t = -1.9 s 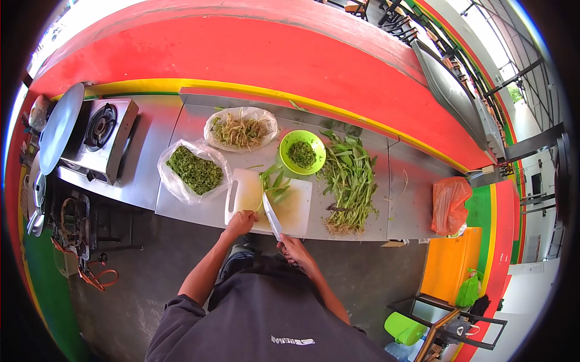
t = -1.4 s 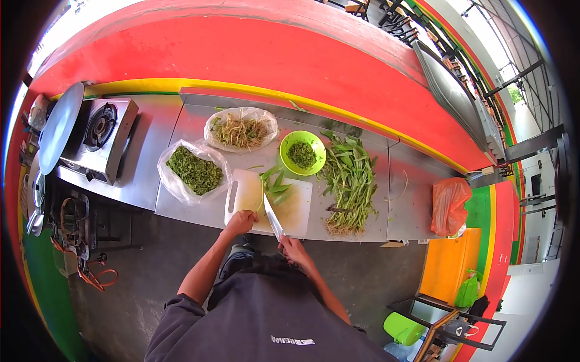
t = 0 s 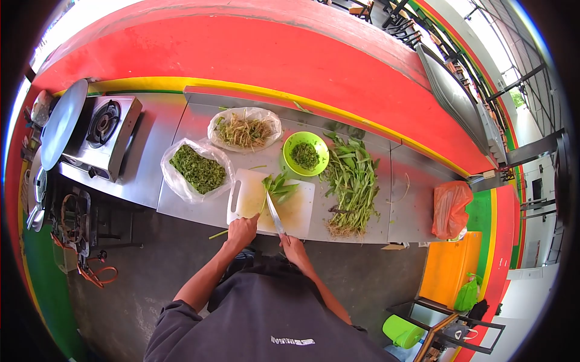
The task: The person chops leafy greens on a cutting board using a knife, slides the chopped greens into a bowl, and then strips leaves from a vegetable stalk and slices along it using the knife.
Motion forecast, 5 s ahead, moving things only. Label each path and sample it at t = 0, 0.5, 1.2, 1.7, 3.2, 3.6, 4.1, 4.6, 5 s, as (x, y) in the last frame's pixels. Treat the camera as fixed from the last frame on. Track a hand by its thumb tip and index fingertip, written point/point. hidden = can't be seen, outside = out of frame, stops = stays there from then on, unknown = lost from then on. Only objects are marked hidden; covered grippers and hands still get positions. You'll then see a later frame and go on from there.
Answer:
kitchen knife: (275, 218) (276, 218) (277, 218) (277, 217) (285, 207) (285, 208) (284, 205) (294, 211) (295, 212)
long green vegetable stalk: (245, 224) (241, 225) (239, 224) (239, 229) (250, 212) (253, 209) (254, 208) (238, 211) (235, 216)
small bunch of green leaves: (279, 188) (279, 188) (279, 188) (279, 188) (275, 187) (276, 185) (275, 184) (258, 187) (258, 189)
left hand: (253, 220)/(257, 214) (251, 219)/(254, 212) (249, 219)/(253, 213) (249, 226)/(251, 220) (271, 198)/(264, 190) (272, 196)/(267, 192) (273, 197)/(270, 193) (253, 201)/(251, 199) (249, 202)/(243, 196)
right hand: (281, 232)/(282, 234) (281, 233)/(286, 238) (282, 230)/(290, 237) (283, 229)/(292, 235) (282, 219)/(282, 228) (283, 220)/(282, 228) (282, 217)/(280, 224) (291, 226)/(286, 233) (294, 227)/(288, 234)

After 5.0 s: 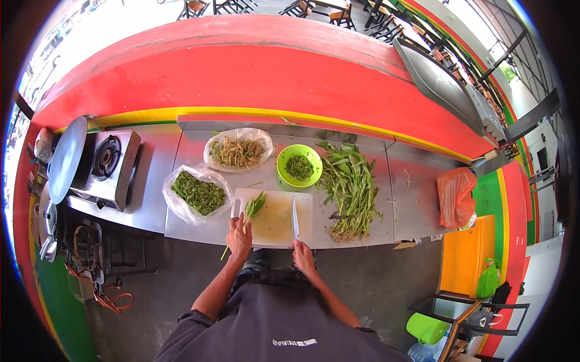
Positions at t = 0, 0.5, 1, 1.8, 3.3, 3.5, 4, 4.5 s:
kitchen knife: (295, 224) (303, 231) (313, 233) (333, 205) (316, 223) (314, 223) (305, 219) (301, 222)
long green vegetable stalk: (237, 233) (263, 225) (282, 228) (292, 212) (293, 212) (293, 212) (290, 207) (295, 208)
left hand: (249, 219)/(243, 213) (270, 225)/(270, 222) (283, 206)/(285, 207) (300, 221)/(297, 203) (304, 214)/(311, 213) (303, 216)/(310, 216) (302, 212)/(306, 216) (301, 209)/(304, 212)
right hand: (296, 238)/(292, 246) (307, 246)/(307, 246) (307, 252)/(310, 253) (317, 230)/(321, 229) (313, 256)/(309, 246) (310, 256)/(309, 246) (304, 253)/(307, 241) (301, 249)/(303, 239)

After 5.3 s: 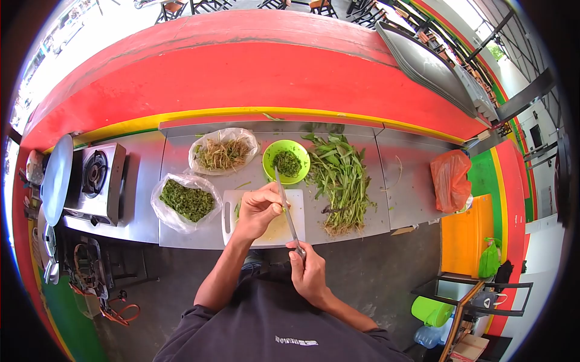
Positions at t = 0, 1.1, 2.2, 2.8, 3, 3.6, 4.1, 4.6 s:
kitchen knife: (288, 215) (293, 211) (284, 212) (278, 219) (278, 218) (277, 221) (276, 223) (273, 220)
long green vegetable stalk: (281, 207) (283, 209) (287, 199) (327, 178) (323, 167) (320, 160) (318, 158) (307, 152)
left hand: (281, 207)/(286, 203) (283, 209)/(285, 206) (251, 202)/(272, 198) (275, 208)/(276, 216) (278, 209)/(282, 211) (279, 213)/(282, 211) (283, 221)/(282, 213) (278, 215)/(281, 212)
right hand: (288, 250)/(291, 240) (292, 250)/(292, 245) (297, 241)/(308, 230) (298, 239)/(309, 225) (296, 240)/(308, 225) (297, 242)/(308, 228) stops

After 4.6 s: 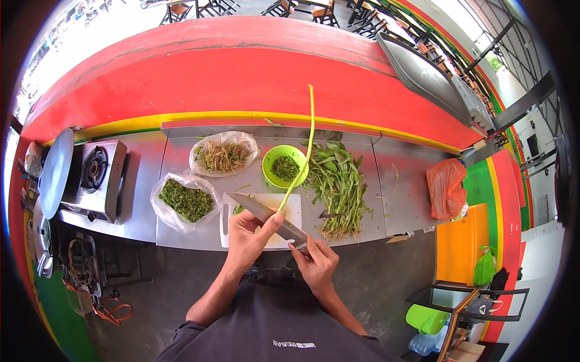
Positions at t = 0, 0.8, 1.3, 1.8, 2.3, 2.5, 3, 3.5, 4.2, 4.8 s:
long green vegetable stalk: (309, 154) (311, 156) (307, 159) (317, 157) (307, 157) (304, 156) (301, 163) (312, 168) (313, 184) (299, 180)
left hand: (280, 213)/(282, 211) (286, 215)/(286, 213) (288, 217)/(287, 213) (292, 210)/(291, 208) (286, 210)/(287, 207) (288, 208)/(288, 206) (284, 209)/(283, 205) (288, 212)/(288, 207) (286, 213)/(283, 215) (285, 218)/(284, 214)

